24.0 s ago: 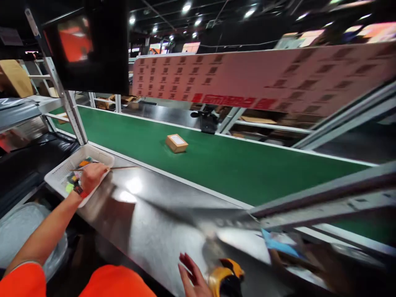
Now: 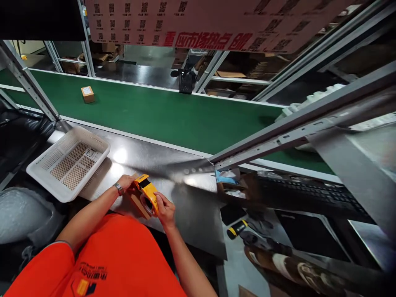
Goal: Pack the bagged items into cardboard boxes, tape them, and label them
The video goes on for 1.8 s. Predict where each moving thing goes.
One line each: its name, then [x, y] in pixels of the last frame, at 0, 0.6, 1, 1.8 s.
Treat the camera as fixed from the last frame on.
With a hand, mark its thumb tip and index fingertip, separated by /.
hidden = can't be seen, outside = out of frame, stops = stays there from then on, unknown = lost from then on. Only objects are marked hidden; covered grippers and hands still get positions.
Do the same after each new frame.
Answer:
yellow tape dispenser: hidden [149, 195] [146, 194] [179, 235]
left hand: [141, 175]/[139, 185] [128, 172]/[126, 179] [127, 181]/[126, 179] [138, 193]/[141, 185]

